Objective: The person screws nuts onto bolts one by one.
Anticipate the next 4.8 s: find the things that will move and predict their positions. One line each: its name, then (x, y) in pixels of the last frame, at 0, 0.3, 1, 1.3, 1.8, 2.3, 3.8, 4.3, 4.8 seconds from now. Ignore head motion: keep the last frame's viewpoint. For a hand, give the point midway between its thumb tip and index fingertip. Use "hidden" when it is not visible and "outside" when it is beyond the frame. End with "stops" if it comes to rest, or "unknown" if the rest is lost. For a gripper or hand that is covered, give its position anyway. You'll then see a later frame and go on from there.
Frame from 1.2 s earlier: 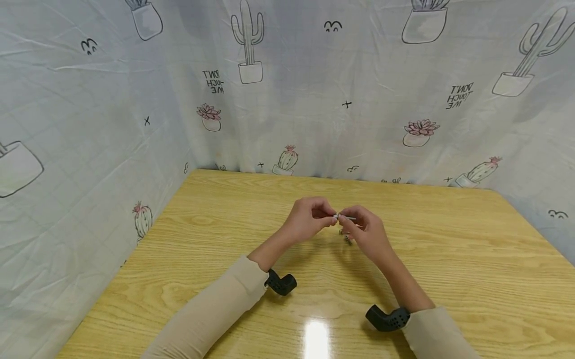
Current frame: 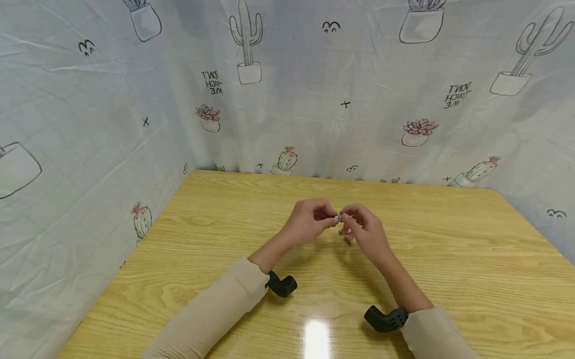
right hand: (339, 217) (337, 218) (338, 220) (338, 220) (340, 216) (347, 213) (350, 225) stops

